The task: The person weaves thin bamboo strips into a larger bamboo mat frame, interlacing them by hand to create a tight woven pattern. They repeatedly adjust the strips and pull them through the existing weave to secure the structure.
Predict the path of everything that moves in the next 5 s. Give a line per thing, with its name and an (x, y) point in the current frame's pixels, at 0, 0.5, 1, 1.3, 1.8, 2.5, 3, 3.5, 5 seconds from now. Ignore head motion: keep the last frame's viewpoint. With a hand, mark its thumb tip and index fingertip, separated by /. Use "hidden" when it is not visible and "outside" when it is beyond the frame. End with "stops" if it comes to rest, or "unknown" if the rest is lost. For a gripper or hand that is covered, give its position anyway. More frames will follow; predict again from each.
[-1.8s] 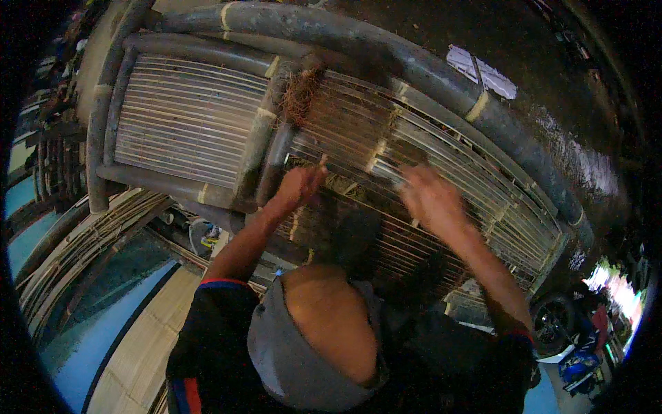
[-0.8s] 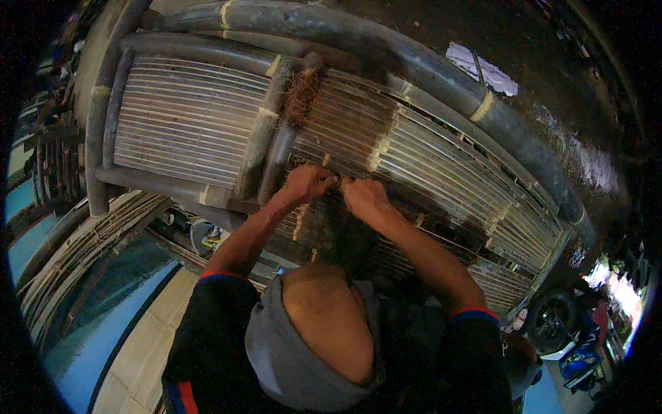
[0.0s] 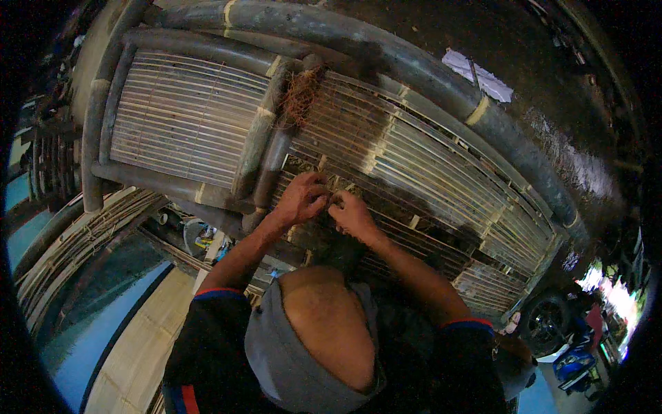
thin bamboo binding strip: (333, 198) (339, 221) (346, 198) (371, 215) hidden hidden hidden hidden hidden
thin bamboo binding strip: hidden hidden hidden hidden hidden (412, 229) (416, 221) (419, 230) (455, 266)
left hand: (324, 200)/(324, 193) (324, 202)/(325, 183) (334, 203)/(321, 189) (349, 212)/(345, 198) (324, 186)/(321, 193) (408, 238)/(410, 226) (431, 215)/(403, 234) (414, 227)/(401, 224) (406, 237)/(402, 224)
right hand: (329, 202)/(331, 199) (346, 244)/(353, 247) (377, 189)/(371, 202) (389, 225)/(395, 244) (444, 185)/(436, 189) (405, 232)/(409, 224) (403, 221)/(398, 221) (426, 241)/(431, 239) (477, 306)/(473, 306)

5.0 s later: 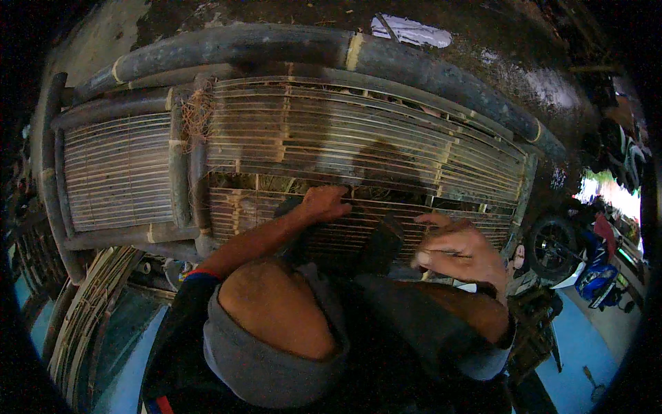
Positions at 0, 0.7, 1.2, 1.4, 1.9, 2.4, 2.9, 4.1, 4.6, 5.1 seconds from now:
thin bamboo binding strip: (385, 228) (405, 243) (409, 253) hidden hidden hidden hidden hidden hidden hidden
thin bamboo binding strip: hidden hidden hidden hidden hidden hidden (426, 203) (428, 207) (434, 214) (466, 222)
left hand: (355, 210)/(349, 198) (371, 225)/(374, 213) (361, 235)/(356, 229) (345, 236)/(347, 224) (394, 194)/(386, 176) (436, 203)/(423, 205) (429, 199)/(408, 211) (428, 211)/(431, 208) (424, 216)/(425, 213) (424, 211)/(418, 200)
right hand: (425, 268)/(425, 268) (465, 263)/(452, 272) (461, 272)/(451, 278) (446, 254)/(440, 254) (472, 201)/(465, 208) (517, 184)/(506, 186) (424, 206)/(421, 209) (430, 212)/(426, 210) (458, 218)/(449, 210) (508, 241)/(497, 229)

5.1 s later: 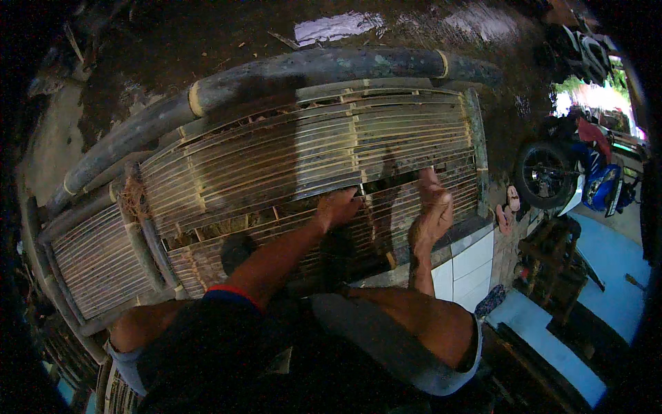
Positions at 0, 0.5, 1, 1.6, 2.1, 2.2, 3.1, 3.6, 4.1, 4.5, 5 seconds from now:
thin bamboo binding strip: (391, 197) (382, 217) (391, 242) hidden hidden hidden hidden hidden hidden hidden hidden
thin bamboo binding strip: hidden hidden hidden hidden hidden hidden hidden hidden (426, 177) (424, 173) (440, 176)
left hand: (360, 201)/(354, 193) (362, 206)/(354, 202) (371, 228)/(374, 227) (387, 220)/(391, 207) (406, 194)/(402, 184) (405, 187)/(402, 180) (421, 194)/(416, 176) (420, 172)/(413, 180) (427, 171)/(410, 186) (425, 176)/(413, 177) (428, 180)/(422, 181)
right hand: (448, 196)/(433, 188) (415, 218)/(409, 240) (420, 241)/(409, 263) (431, 216)/(439, 214) (439, 175)/(437, 176) (445, 165)/(448, 166) (482, 174)/(473, 178) (488, 138)/(491, 123) (424, 177)/(420, 180) (428, 181)/(429, 179) (455, 179)/(454, 176)

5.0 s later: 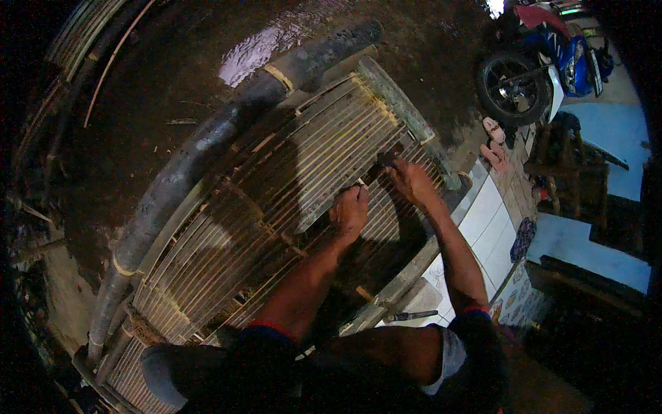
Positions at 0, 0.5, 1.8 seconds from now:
thin bamboo binding strip: (376, 176) (369, 196) (406, 205)
left hand: (364, 190)/(360, 192) (359, 200)/(361, 194) (383, 202)/(378, 184)
right hand: (394, 170)/(394, 165) (371, 195)/(374, 195) (452, 190)/(437, 202)

